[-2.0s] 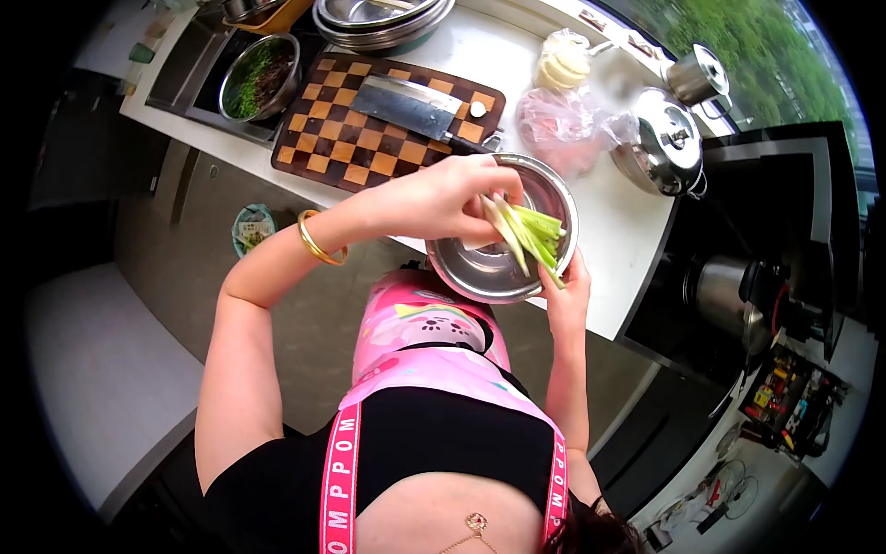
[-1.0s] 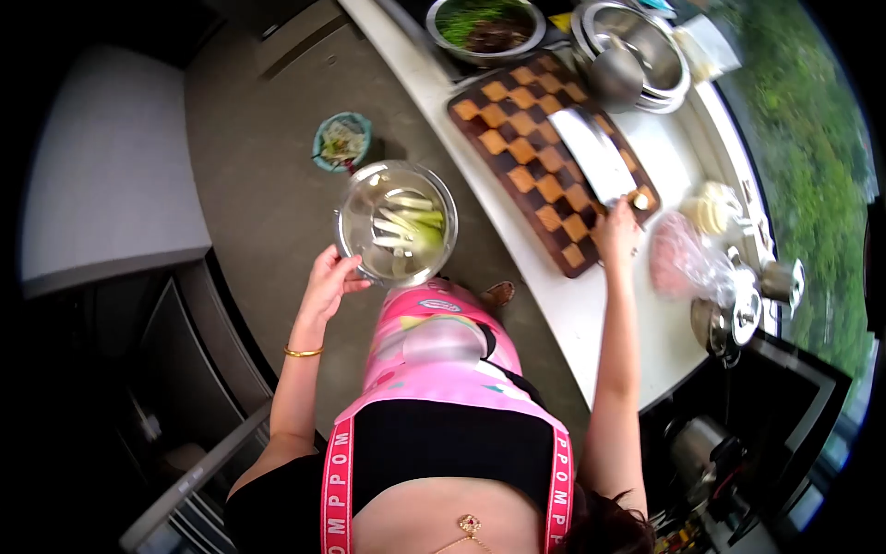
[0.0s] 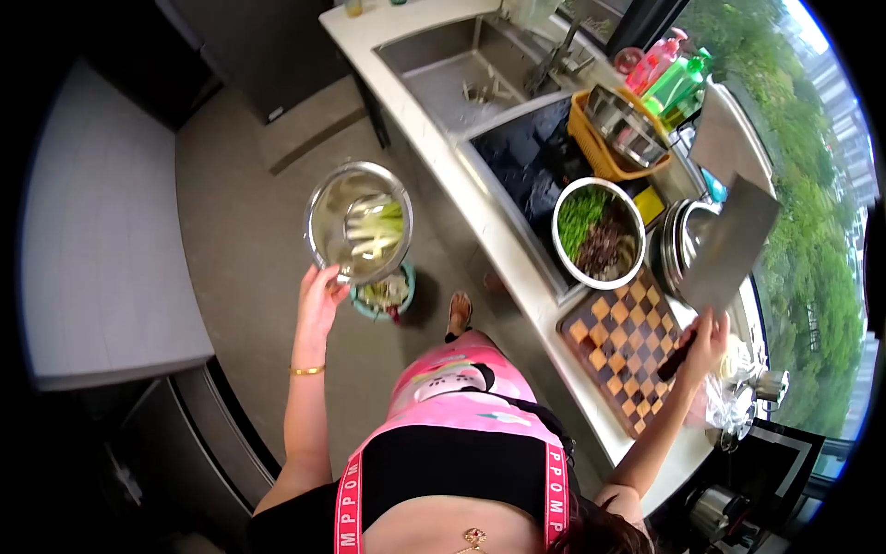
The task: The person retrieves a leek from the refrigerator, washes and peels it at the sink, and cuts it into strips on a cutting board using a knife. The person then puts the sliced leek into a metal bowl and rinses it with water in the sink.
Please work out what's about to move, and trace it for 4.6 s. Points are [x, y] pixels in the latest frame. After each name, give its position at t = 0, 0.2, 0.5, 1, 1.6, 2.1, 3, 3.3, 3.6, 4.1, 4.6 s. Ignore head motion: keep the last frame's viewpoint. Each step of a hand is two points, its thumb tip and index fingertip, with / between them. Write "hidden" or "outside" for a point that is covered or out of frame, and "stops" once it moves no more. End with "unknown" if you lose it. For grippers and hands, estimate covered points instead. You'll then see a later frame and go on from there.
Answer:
small steel bowl: [359, 223] [338, 184] [328, 117] [383, 28] [380, 23] [397, 21] [388, 25] [392, 23] [386, 28] [397, 26] [443, 33]
bunch of leek strips: [372, 229] [353, 185] [342, 120] [391, 31] [387, 26] [403, 24] [395, 28] [400, 26] [394, 30] [402, 30] [444, 39]
cleaver with black handle: [728, 247] [648, 113] [598, 67] [562, 44] [510, 28] [508, 36] [502, 39] [496, 44] [480, 20] [495, 25] [523, 26]
left hand: [333, 265]/[335, 258] [316, 227]/[317, 221] [306, 149]/[308, 146] [358, 34]/[359, 35] [354, 26]/[358, 26] [370, 23]/[371, 23] [362, 27]/[364, 28] [365, 26]/[367, 26] [359, 30]/[361, 30] [369, 29]/[372, 30] [416, 32]/[417, 33]
right hand: [708, 308]/[707, 311] [657, 159]/[654, 166] [600, 85]/[600, 88] [555, 61]/[554, 63] [500, 47]/[499, 48] [498, 54]/[496, 58] [495, 56]/[497, 61] [494, 64]/[494, 62] [494, 46]/[486, 29] [510, 47]/[513, 34] [530, 55]/[536, 46]

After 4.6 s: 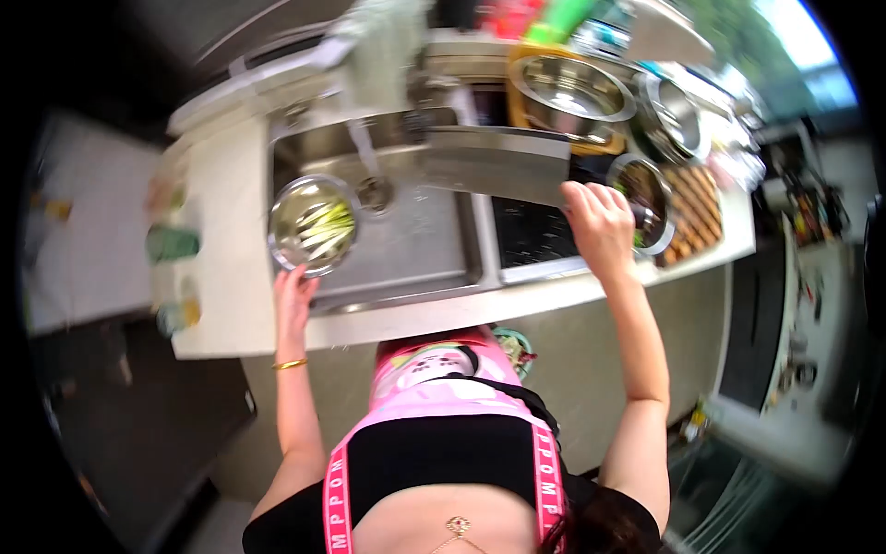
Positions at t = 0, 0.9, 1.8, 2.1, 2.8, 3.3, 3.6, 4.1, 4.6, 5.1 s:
small steel bowl: [314, 224] [383, 163] [355, 165] [343, 173] [342, 178] [355, 181] [342, 193] [264, 261] [241, 316] [245, 330]
bunch of leek strips: [325, 229] [396, 168] [361, 178] [340, 182] [341, 176] [316, 206] [296, 233] [272, 267] [252, 316] [256, 323]
cleaver with black handle: [498, 163] [703, 213] [693, 216] stops
left hand: [300, 267]/[299, 263] [375, 202]/[374, 206] [347, 205]/[348, 201] [331, 206]/[332, 202] [325, 208]/[327, 206] [344, 231]/[339, 235] [327, 250]/[319, 256] [271, 301]/[271, 293] [257, 348]/[257, 344] [263, 351]/[265, 351]
right hand: [572, 207]/[571, 192] [690, 237]/[698, 240] [453, 77]/[455, 67] [373, 151]/[371, 140] [345, 193]/[347, 165] [326, 190]/[331, 187] [329, 195]/[340, 173] [302, 227]/[296, 224] [409, 246]/[412, 245] [408, 254]/[394, 232]

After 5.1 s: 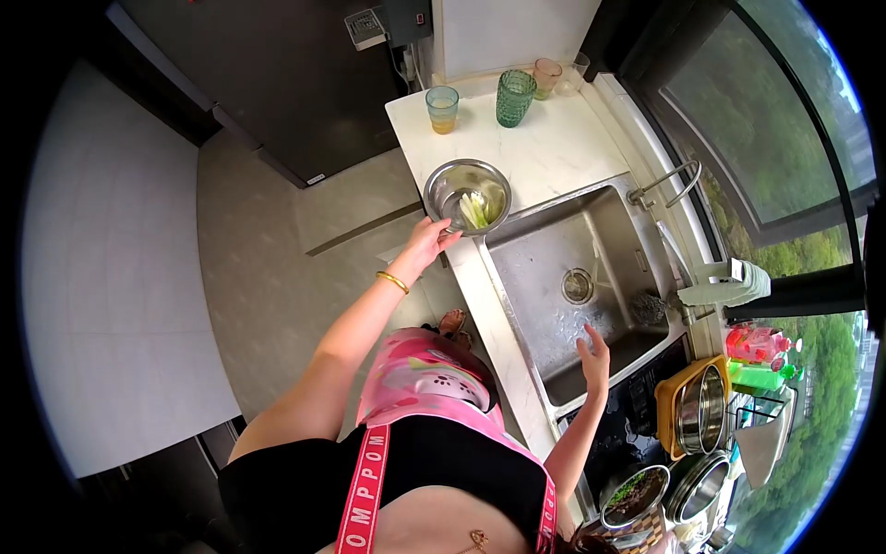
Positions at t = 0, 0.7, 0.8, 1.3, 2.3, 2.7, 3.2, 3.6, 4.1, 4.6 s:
small steel bowl: [467, 197] [514, 215] [543, 232] [630, 266] [640, 279] [641, 293] [640, 299] [613, 278] [558, 249] [542, 258]
bunch of leek strips: [476, 209] [508, 220] [532, 223] [588, 286] [666, 368] [655, 287] [644, 287] [649, 308] [619, 319] [536, 261]
left hand: [448, 219]/[446, 220] [481, 237]/[485, 233] [504, 252]/[503, 249] [568, 260]/[568, 257] [604, 259]/[597, 257] [601, 279]/[595, 273] [604, 294]/[596, 287] [577, 272]/[567, 268] [521, 245]/[517, 241] [505, 258]/[504, 255]
right hand: [576, 343]/[587, 325] [521, 261]/[542, 241] [514, 239]/[551, 228] [628, 260]/[618, 241] [652, 357]/[653, 359] [641, 281]/[645, 281] [631, 276]/[636, 284] [635, 294]/[631, 299] [605, 311]/[603, 313] [580, 273]/[580, 267]

